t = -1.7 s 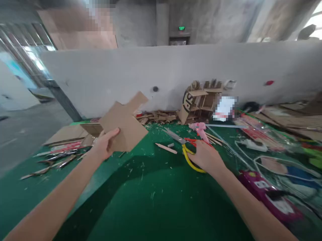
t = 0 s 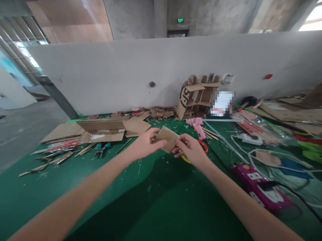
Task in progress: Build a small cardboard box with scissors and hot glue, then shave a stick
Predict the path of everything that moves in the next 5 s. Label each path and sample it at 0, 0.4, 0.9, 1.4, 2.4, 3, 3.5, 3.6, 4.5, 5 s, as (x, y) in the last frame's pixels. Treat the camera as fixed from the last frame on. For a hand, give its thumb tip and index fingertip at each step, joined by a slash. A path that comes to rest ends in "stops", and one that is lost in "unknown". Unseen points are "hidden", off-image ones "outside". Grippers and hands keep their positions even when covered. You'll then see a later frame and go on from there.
small square cardboard piece: (167, 139) (156, 138) (153, 137) (143, 133) (141, 133) (141, 133) (143, 133) (143, 133) (139, 122) (139, 124)
scissors with red and yellow handles: (185, 145) (181, 142) (180, 141) (179, 139) (174, 146) (172, 145) (173, 146) (173, 146) (170, 143) (171, 146)
left hand: (164, 140)/(163, 130) (154, 137)/(154, 132) (151, 136)/(151, 132) (142, 129)/(141, 127) (142, 128)/(140, 128) (142, 129)/(140, 128) (142, 129)/(142, 128) (142, 130)/(142, 129) (140, 126)/(133, 124) (144, 128)/(137, 120)
right hand: (175, 140)/(176, 142) (182, 147)/(186, 143) (189, 151)/(189, 144) (176, 147)/(177, 146) (174, 156)/(173, 151) (170, 153)/(173, 152) (173, 155)/(172, 153) (172, 154)/(172, 152) (171, 151)/(171, 149) (172, 154)/(171, 153)

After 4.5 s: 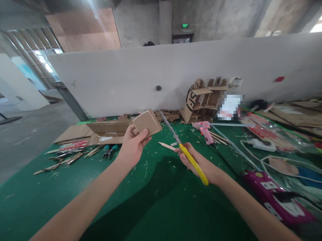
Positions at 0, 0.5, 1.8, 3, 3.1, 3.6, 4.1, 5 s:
small square cardboard piece: (147, 125) (147, 127) (147, 128) (151, 132) (151, 131) (154, 134) (152, 131) (168, 149)
scissors with red and yellow handles: (182, 147) (183, 150) (181, 151) (182, 154) (183, 154) (183, 154) (184, 151) (191, 142)
left hand: (148, 129)/(141, 126) (152, 131)/(145, 123) (150, 132)/(144, 124) (155, 136)/(149, 129) (155, 137)/(150, 128) (158, 139)/(152, 129) (156, 137)/(150, 128) (167, 159)/(166, 135)
right hand: (179, 155)/(179, 153) (181, 158)/(179, 156) (177, 158)/(183, 159) (176, 159)/(186, 160) (178, 159)/(186, 161) (177, 158)/(184, 161) (177, 156)/(184, 157) (177, 151)/(179, 148)

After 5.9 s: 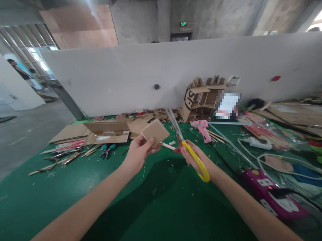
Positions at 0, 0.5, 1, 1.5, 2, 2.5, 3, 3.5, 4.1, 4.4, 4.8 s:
small square cardboard piece: (155, 133) (150, 130) (151, 131) (151, 133) (152, 133) (153, 133) (154, 135) (156, 136) (159, 139) (155, 135) (156, 136)
scissors with red and yellow handles: (187, 145) (187, 148) (186, 149) (186, 149) (185, 149) (186, 151) (186, 151) (186, 152) (184, 150) stops
left hand: (157, 139)/(156, 135) (153, 136)/(149, 127) (155, 137)/(152, 128) (155, 138)/(154, 130) (155, 138)/(155, 131) (157, 139)/(156, 133) (157, 140)/(156, 133) (159, 141)/(158, 137) (160, 143)/(159, 139) (157, 139)/(156, 135) (157, 140)/(156, 135)

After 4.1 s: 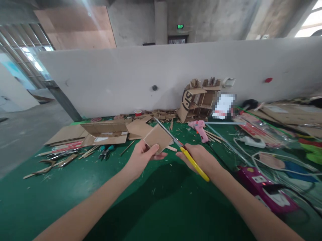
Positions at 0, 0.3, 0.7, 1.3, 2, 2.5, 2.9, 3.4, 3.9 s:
small square cardboard piece: (158, 139) (154, 135) (156, 135) (158, 137) (158, 138) (157, 138) (159, 139) (153, 135) (163, 182)
scissors with red and yellow handles: (183, 149) (184, 147) (184, 148) (182, 149) (182, 149) (182, 150) (182, 150) (184, 142) (187, 141)
left hand: (159, 143)/(158, 139) (156, 139)/(154, 135) (156, 140)/(155, 135) (160, 142)/(157, 139) (159, 143)/(157, 141) (159, 143)/(157, 143) (160, 143)/(159, 141) (154, 140)/(153, 136) (162, 171)/(165, 163)
right hand: (177, 153)/(186, 156) (177, 150)/(185, 154) (177, 154)/(183, 156) (175, 153)/(183, 155) (176, 156)/(185, 156) (175, 155)/(183, 156) (174, 154)/(181, 156) (180, 147)/(190, 150) (191, 148)/(195, 144)

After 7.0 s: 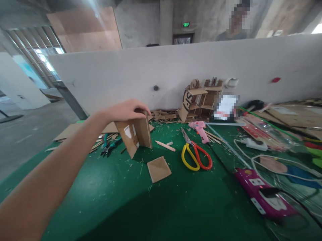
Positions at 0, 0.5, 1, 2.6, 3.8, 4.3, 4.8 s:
small square cardboard piece: (159, 169) (159, 169) (159, 169) (159, 169) (163, 159) stops
folded cardboard with white label: (134, 134) (128, 130) (135, 130) stops
pink hot glue gun: (199, 128) (199, 128) (199, 128) (199, 128) (177, 147) (177, 148) (181, 145)
left hand: (146, 116)/(150, 117) (132, 90)/(134, 92) (121, 110)/(133, 104) (127, 135)/(111, 117) (180, 192)/(172, 170) (177, 189)/(169, 168) (168, 175)/(163, 167)

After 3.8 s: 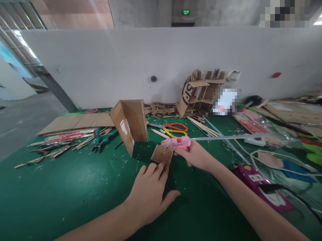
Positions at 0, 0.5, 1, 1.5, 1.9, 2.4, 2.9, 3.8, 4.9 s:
small square cardboard piece: (162, 155) (163, 154) (163, 155) (161, 160) (157, 158) (157, 148) (156, 150) stops
pink hot glue gun: (177, 143) (176, 143) (181, 141) (185, 147) (185, 151) (184, 142) (180, 143) stops
left hand: (179, 191)/(171, 166) (176, 187)/(168, 165) (166, 172)/(161, 163) (151, 169)/(158, 162) (153, 168)/(154, 160) (154, 156)/(154, 150) stops
right hand: (174, 147)/(178, 156) (174, 145)/(171, 149) (176, 144)/(175, 149) (181, 151)/(175, 150) (182, 156)/(180, 157) (177, 145)/(172, 144) (176, 146)/(176, 147) (177, 148)/(179, 152) (178, 151)/(177, 153)

